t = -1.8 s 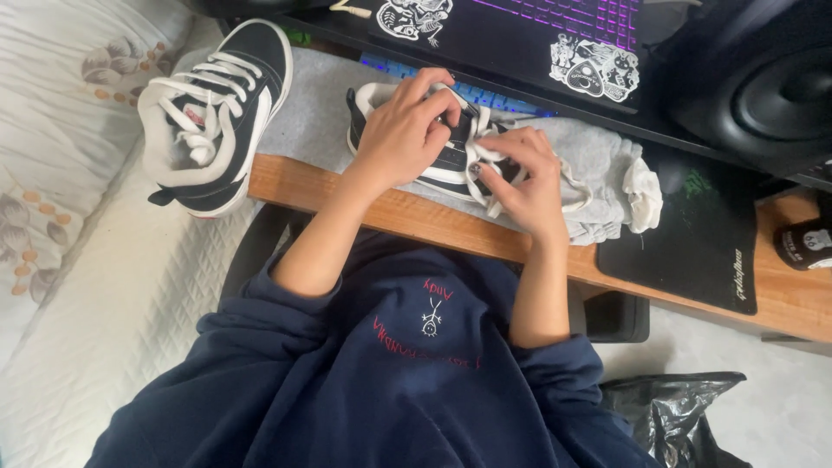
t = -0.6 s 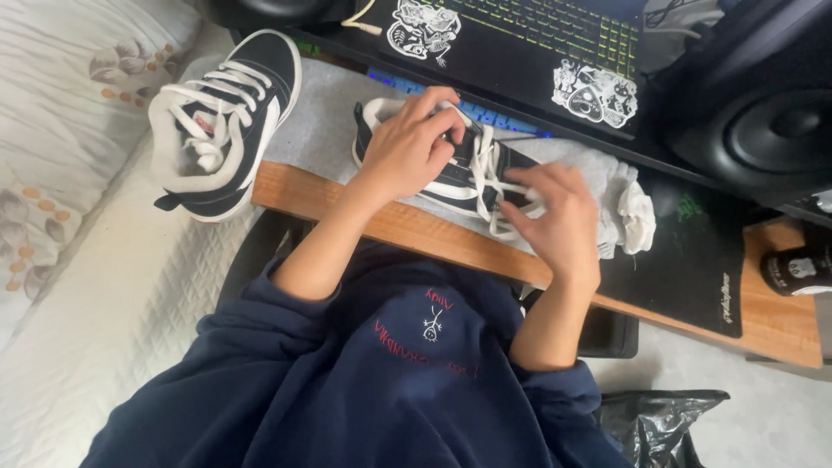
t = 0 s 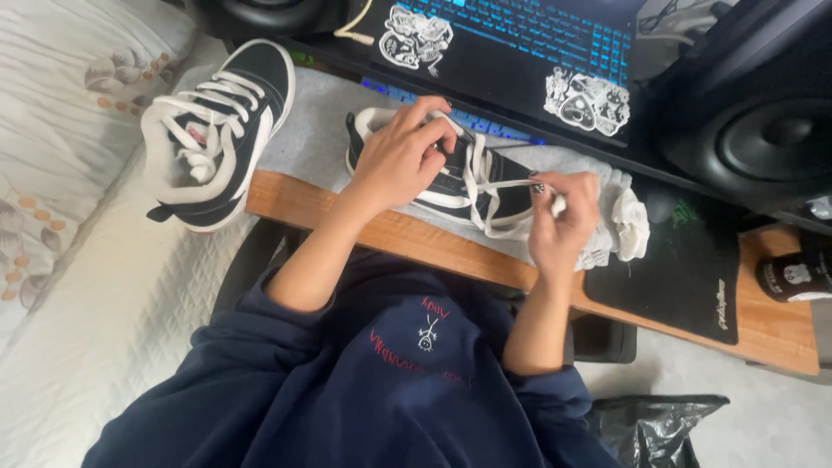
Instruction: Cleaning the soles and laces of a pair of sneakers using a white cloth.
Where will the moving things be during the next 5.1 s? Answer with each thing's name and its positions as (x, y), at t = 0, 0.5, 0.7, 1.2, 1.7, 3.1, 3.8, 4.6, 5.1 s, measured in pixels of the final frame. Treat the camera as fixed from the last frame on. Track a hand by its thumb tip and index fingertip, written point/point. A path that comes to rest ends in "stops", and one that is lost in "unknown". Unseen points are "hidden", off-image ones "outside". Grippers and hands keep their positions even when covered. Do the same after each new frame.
white shoelace: (510, 189) (507, 186) (507, 186) (507, 187) (508, 190) (499, 173) (501, 179) (498, 174) (498, 161)
left hand: (432, 150)/(442, 155) (432, 150)/(444, 154) (432, 151)/(444, 154) (433, 152)/(444, 155) (434, 152)/(444, 155) (437, 151)/(449, 143) (436, 154)/(460, 136) stops
right hand: (541, 182)/(533, 178) (523, 178)/(521, 177) (522, 178)/(520, 178) (521, 179)/(519, 179) (528, 183)/(524, 182) (520, 139)/(521, 141) (503, 138)/(506, 121) (493, 141)/(492, 135) (480, 146)/(485, 132)

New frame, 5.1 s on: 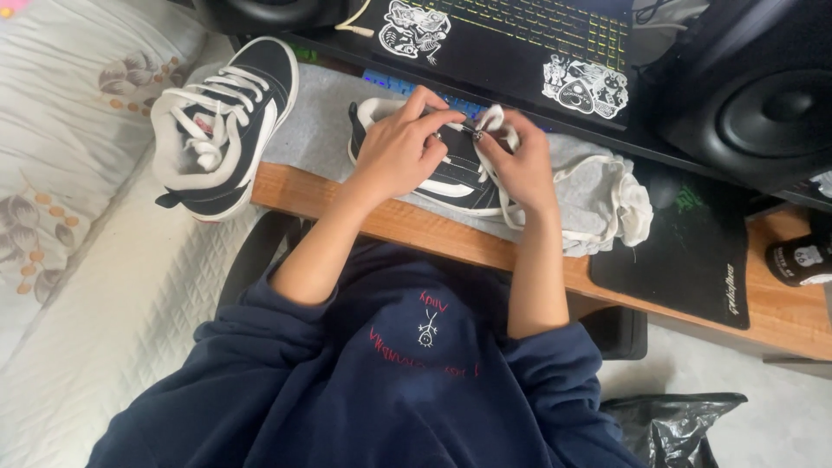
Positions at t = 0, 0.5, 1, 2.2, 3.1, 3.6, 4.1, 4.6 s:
white shoelace: (497, 149) (501, 155) (510, 150) (497, 165) (535, 169) (526, 147) (510, 145) (482, 139)
right hand: (479, 136)/(483, 121) (494, 123)/(497, 116) (544, 107)/(539, 117) (492, 129)/(492, 133) (565, 147)/(578, 140) (559, 147)/(548, 142) (508, 156)/(515, 141) (483, 171)/(475, 142)

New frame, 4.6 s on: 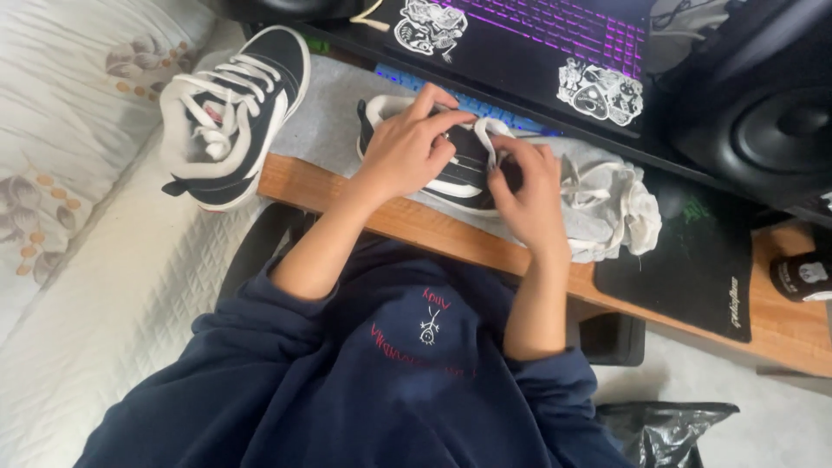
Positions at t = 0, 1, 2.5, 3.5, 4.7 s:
white shoelace: (497, 140) (507, 167) (509, 163) (518, 183) (547, 187)
left hand: (448, 137)/(469, 118) (447, 141)/(470, 147) stops
right hand: (495, 173)/(490, 143) (501, 189)/(508, 187) (490, 182)/(496, 192) (489, 182)/(493, 187) (538, 171)/(544, 193)

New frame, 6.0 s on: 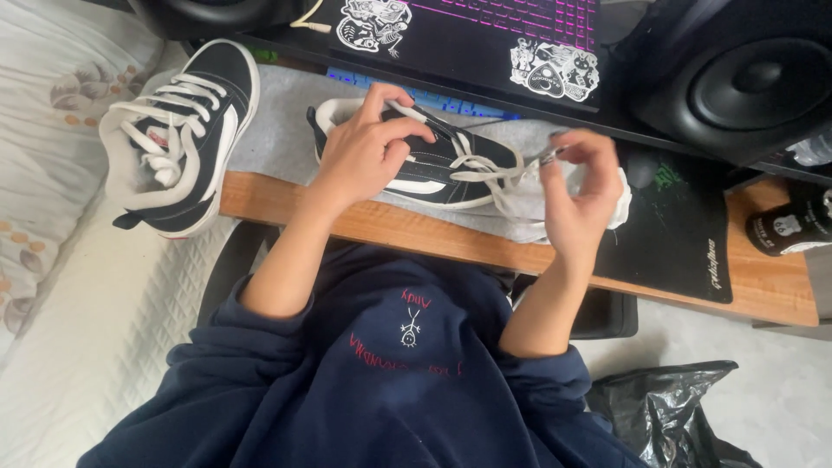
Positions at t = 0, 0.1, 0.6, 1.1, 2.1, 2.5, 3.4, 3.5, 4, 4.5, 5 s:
white shoelace: (510, 177) (499, 178) (475, 180) (503, 181) (500, 175) (467, 176) (526, 209) (513, 215) (554, 177) (552, 178) (560, 186)
right hand: (552, 159)/(556, 145) (510, 172)/(505, 164) (460, 193)/(467, 177) (532, 172)/(535, 190) (505, 174)/(516, 158) (458, 183)/(463, 183) (554, 153)/(550, 148) (501, 140)/(496, 137) (464, 139)/(464, 138) (530, 120)/(524, 121) (474, 127)/(472, 133)

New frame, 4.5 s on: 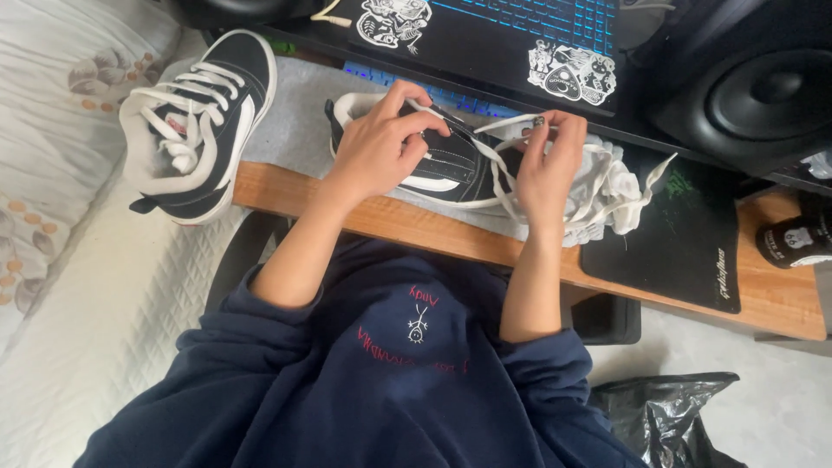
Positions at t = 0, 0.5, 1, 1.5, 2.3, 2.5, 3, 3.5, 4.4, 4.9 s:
white shoelace: (566, 182) (573, 190) (571, 188) (549, 185) (562, 191) (558, 192) (535, 162) (497, 187) (519, 183) (563, 162)
right hand: (546, 122)/(540, 123) (489, 127)/(486, 133) (504, 123)/(523, 91) (539, 117)/(527, 112) (487, 133)/(485, 131) (487, 129)/(486, 128) (569, 124)/(577, 121) (494, 134)/(483, 131) (501, 128)/(496, 98) (641, 136)/(636, 123)

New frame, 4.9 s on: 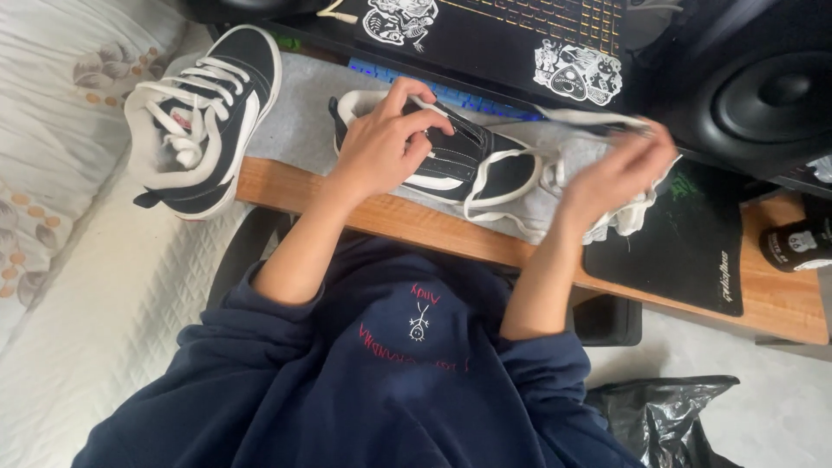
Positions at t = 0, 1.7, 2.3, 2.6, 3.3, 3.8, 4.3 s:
white shoelace: (572, 162) hidden (698, 228) stops
white cloth: (629, 212) (629, 212) (635, 194) (699, 165) (505, 174) (498, 195) (473, 184)
black and white sneaker: (437, 151) (439, 150) (438, 148) (439, 147) (425, 132) stops
left hand: (422, 132)/(444, 133) (418, 132)/(432, 108) (415, 132)/(431, 106) (417, 131)/(428, 102) (450, 152)/(458, 139) (461, 209)/(455, 134) (444, 162)/(450, 146)

